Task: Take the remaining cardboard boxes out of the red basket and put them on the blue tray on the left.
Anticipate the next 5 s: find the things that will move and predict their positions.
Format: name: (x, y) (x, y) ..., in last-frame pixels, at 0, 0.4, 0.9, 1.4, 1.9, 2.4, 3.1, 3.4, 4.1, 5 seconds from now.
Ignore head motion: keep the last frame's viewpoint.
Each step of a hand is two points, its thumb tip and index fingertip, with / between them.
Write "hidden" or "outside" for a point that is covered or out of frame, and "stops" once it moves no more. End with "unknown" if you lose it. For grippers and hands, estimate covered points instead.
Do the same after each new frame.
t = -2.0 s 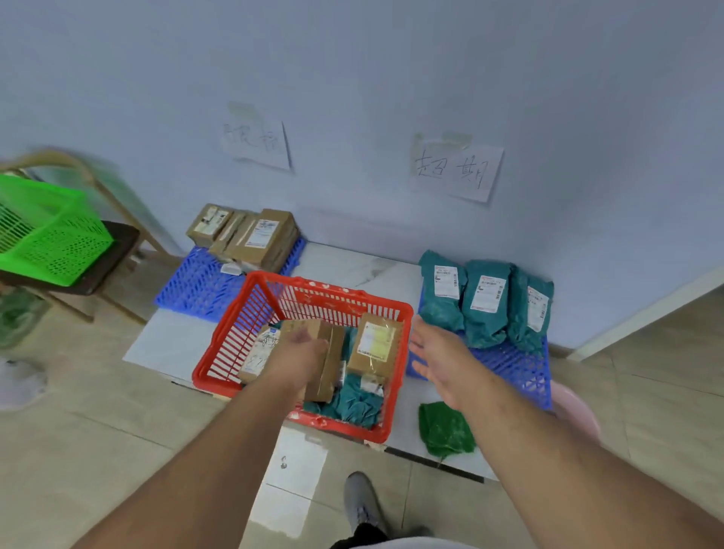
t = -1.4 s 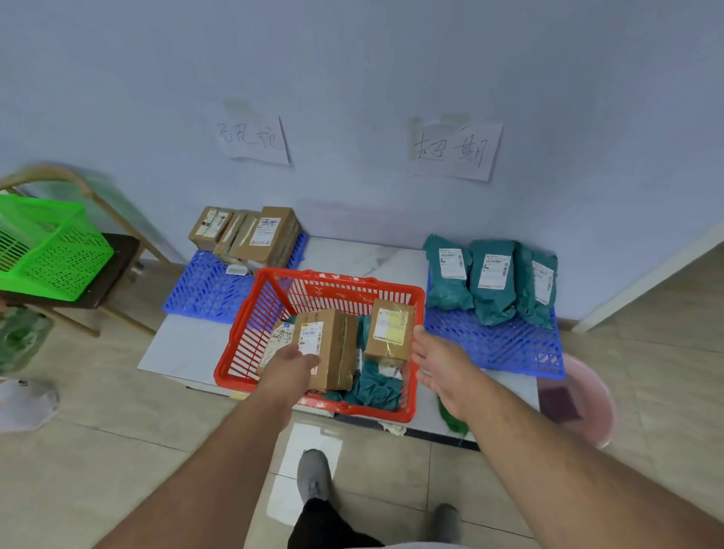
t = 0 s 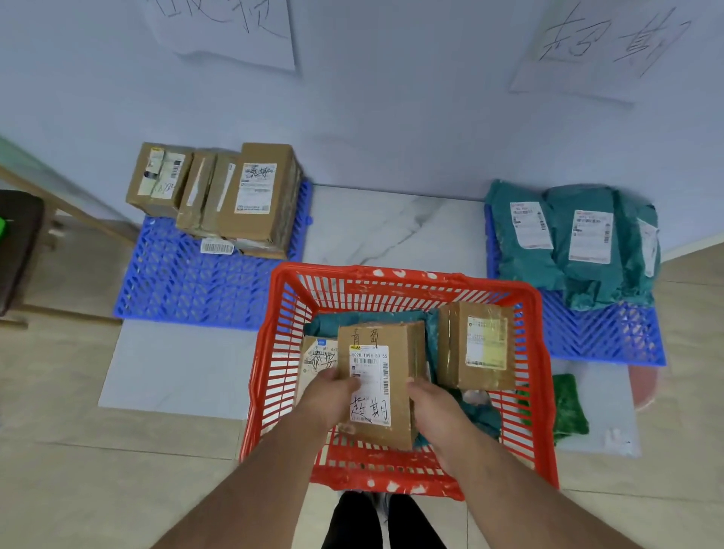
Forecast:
large cardboard box with white label: (380, 383) (384, 382) (362, 362) (181, 416) (87, 387) (69, 329) (127, 268) stops
left hand: (354, 382)/(359, 378) (355, 379)/(361, 366) (321, 382)/(335, 347) (89, 472)/(117, 405) outside/(6, 385) outside/(8, 321) (87, 277)/(102, 261) (84, 269)/(97, 252) (227, 309)/(236, 293) (325, 388)/(328, 375)
right hand: (404, 384)/(394, 379) (419, 377)/(405, 387) (418, 360)/(394, 380) (224, 429)/(192, 460) (109, 381)/(104, 398) (78, 319)/(75, 342) (138, 258)/(120, 273) (132, 254)/(137, 269) (319, 330)/(320, 345) (340, 374)/(329, 389)

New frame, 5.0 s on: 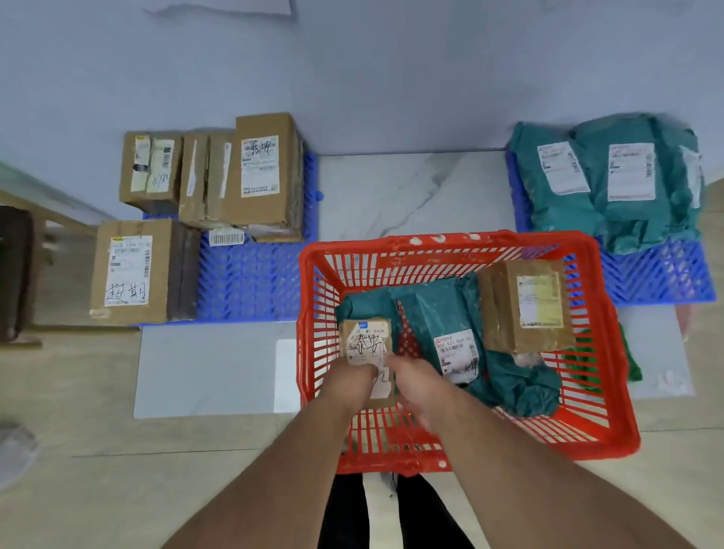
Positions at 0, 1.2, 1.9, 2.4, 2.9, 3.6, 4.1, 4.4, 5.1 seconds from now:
small cardboard box marked 8772: (368, 358) (217, 284) (226, 283) (204, 276) stops
cardboard box with yellow label: (528, 304) (528, 304) (528, 304) (528, 304) (528, 304) (521, 304) (508, 312) (505, 311) (259, 263)
left hand: (372, 372)/(372, 358) (165, 310)/(188, 281) (200, 303)/(207, 281) (191, 298)/(189, 277) (369, 317)/(383, 299) (522, 348)/(485, 324) (530, 347)/(525, 320) (509, 337)/(507, 313) (226, 317)/(233, 281)
right hand: (385, 356)/(374, 372) (207, 270)/(195, 285) (218, 270)/(208, 281) (224, 258)/(243, 275) (429, 281)/(418, 290) (571, 318)/(554, 331) (556, 326)/(543, 333) (555, 319)/(536, 332) (280, 251)/(268, 296)

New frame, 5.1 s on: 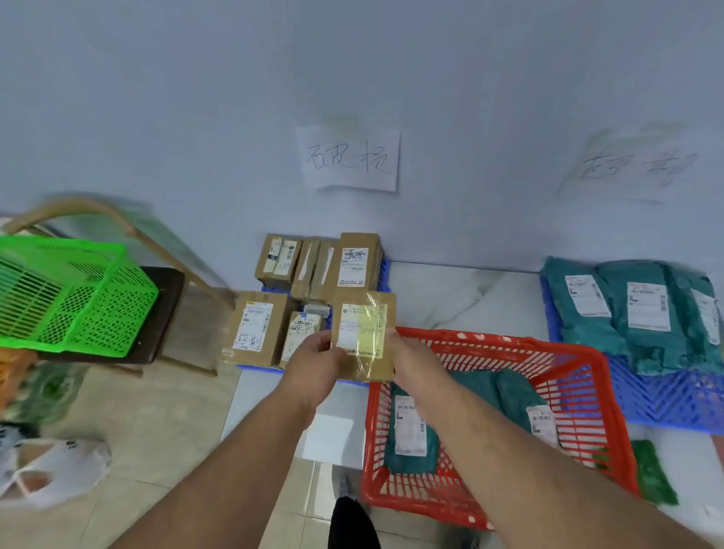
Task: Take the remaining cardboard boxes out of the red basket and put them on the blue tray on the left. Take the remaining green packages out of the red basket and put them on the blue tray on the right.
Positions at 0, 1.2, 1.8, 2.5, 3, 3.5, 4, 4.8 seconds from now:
cardboard box with yellow label: (363, 334) (350, 343) (337, 337) stops
green package with creased label: (529, 413) (529, 413) (529, 413) (529, 413) (536, 428) (527, 434) (535, 433) (600, 392)
left hand: (353, 362)/(356, 342) (333, 346)/(341, 343) (354, 340)/(342, 334) (524, 431)/(498, 418) (524, 454)/(523, 449) (535, 425)/(529, 432) (551, 421)/(553, 433) (643, 401)/(648, 409)
right hand: (385, 329)/(371, 354) (356, 338)/(359, 349) (429, 360)/(418, 365) (571, 434)/(563, 450) (529, 440)/(523, 464) (549, 423)/(543, 444) (581, 417)/(563, 431) (679, 392)/(622, 424)

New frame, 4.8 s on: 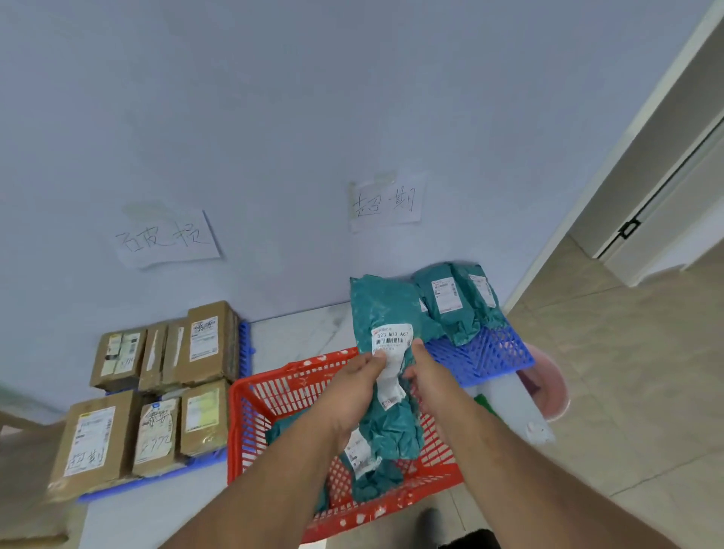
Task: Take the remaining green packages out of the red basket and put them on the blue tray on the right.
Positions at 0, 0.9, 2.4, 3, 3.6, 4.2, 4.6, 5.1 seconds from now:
green package with creased label: (388, 362) (457, 321) (425, 338) (429, 334) (428, 335) (429, 341) stops
long green package: (362, 458) (362, 458) (362, 458) (362, 458) (362, 458) (362, 458) (362, 458) (355, 440)
left hand: (383, 351)/(395, 357) (465, 327)/(460, 316) (438, 345)/(417, 325) (437, 347)/(420, 331) (446, 357)/(432, 347) (353, 401)/(341, 401) (344, 450)/(344, 446) (355, 451)/(356, 435)
right hand: (414, 339)/(397, 377) (480, 300)/(462, 327) (438, 315)/(432, 327) (443, 304)/(435, 314) (442, 306)/(434, 316) (398, 337)/(385, 364) (377, 410)/(374, 431) (372, 414)/(366, 439)

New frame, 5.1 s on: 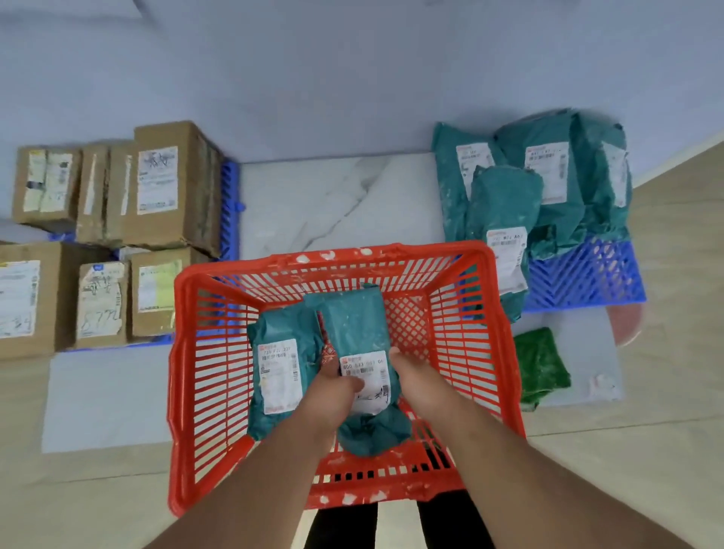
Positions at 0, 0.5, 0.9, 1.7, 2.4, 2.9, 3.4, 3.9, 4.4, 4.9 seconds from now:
long green package: (362, 368) (409, 401) (645, 388) (677, 301) (567, 248) (558, 255) stops
short green package: (283, 370) (283, 370) (283, 370) (283, 370) (283, 370) (283, 370) (283, 370) (283, 370) (287, 368) (306, 365)
left hand: (358, 391)/(364, 364) (399, 433)/(415, 383) (688, 432)/(688, 356) (702, 326)/(678, 268) (571, 271)/(538, 241) (565, 284)/(545, 259) (582, 273)/(550, 242) (317, 381)/(289, 362) (279, 386)/(261, 375) (288, 389)/(279, 371)
right hand: (393, 348)/(377, 374) (485, 357)/(440, 409) outside/(688, 359) outside (613, 216)/(579, 231) (608, 223)/(575, 243) (690, 208)/(665, 226) (438, 312)/(415, 333) (325, 340)/(329, 363) (340, 339)/(341, 356)

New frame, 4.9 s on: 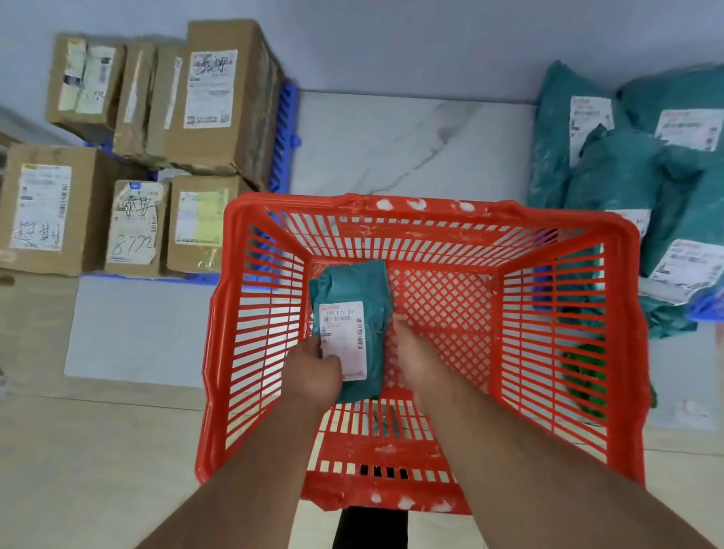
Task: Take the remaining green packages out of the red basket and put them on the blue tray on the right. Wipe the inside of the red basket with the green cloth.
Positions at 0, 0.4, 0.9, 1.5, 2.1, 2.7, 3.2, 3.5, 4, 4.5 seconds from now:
short green package: (350, 331) (364, 330) (482, 351) outside outside outside outside stops
green cloth: (600, 379) (600, 379) (600, 379) (600, 379) (600, 379) (600, 379) (600, 379) (600, 379) (614, 378) outside
left hand: (330, 355)/(320, 332) (342, 367)/(335, 327) (469, 416)/(461, 352) outside outside outside outside (697, 397)/(662, 359) (637, 405)/(599, 379) outside
right hand: (395, 307)/(388, 327) (401, 305)/(376, 327) (588, 325)/(541, 384) outside outside outside outside outside (636, 376)/(637, 387) outside

